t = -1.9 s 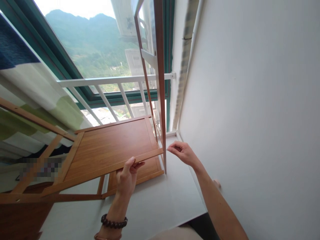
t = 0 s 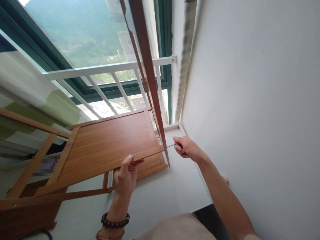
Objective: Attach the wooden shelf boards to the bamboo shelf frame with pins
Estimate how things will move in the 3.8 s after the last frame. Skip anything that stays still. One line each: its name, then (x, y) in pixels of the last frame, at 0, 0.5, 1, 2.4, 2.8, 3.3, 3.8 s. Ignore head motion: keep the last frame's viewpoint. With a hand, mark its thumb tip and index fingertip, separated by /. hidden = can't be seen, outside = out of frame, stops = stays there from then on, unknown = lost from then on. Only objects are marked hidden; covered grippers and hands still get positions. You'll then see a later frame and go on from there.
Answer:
left hand: (133, 156)/(130, 154) (132, 157)/(130, 155) (132, 156)/(128, 152) (133, 156)/(130, 152) (133, 156)/(131, 153) (133, 157)/(130, 154) (125, 157)/(126, 156)
right hand: (175, 138)/(182, 149) (179, 141)/(171, 138) (177, 141)/(173, 148) (178, 141)/(186, 149) (177, 141)/(185, 150) (178, 142)/(181, 151) (179, 142)/(181, 151)

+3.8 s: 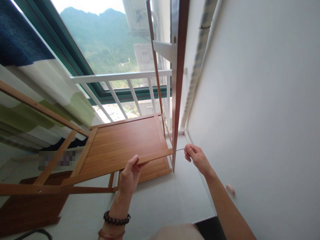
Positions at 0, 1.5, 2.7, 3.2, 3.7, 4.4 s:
small metal hex key: (182, 149) (186, 144) (149, 195) (128, 195) (97, 189) (107, 155)
wooden shelf board: (126, 147) (126, 147) (132, 145) stops
left hand: (138, 156)/(137, 156) (138, 157)/(137, 155) (113, 200)/(116, 203) (80, 191)/(85, 190) unknown
right hand: (187, 146)/(189, 156) (194, 142)/(192, 152) (147, 196)/(148, 200) (122, 200)/(124, 202) (77, 202)/(77, 203) (89, 155)/(97, 152)

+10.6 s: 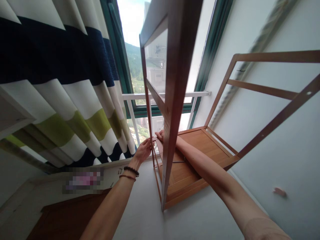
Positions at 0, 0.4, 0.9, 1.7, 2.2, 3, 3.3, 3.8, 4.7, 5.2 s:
small metal hex key: (179, 161) (179, 161) (179, 163) (180, 170) (166, 208) (156, 196) (143, 153) (144, 145) (147, 141) (146, 142)
right hand: (154, 133)/(160, 138) (160, 133)/(162, 135) (180, 167)/(179, 162) (183, 171)/(181, 171) (174, 216)/(173, 211) (175, 201)/(174, 195) (170, 152)/(169, 150) (154, 136)/(155, 139) stops

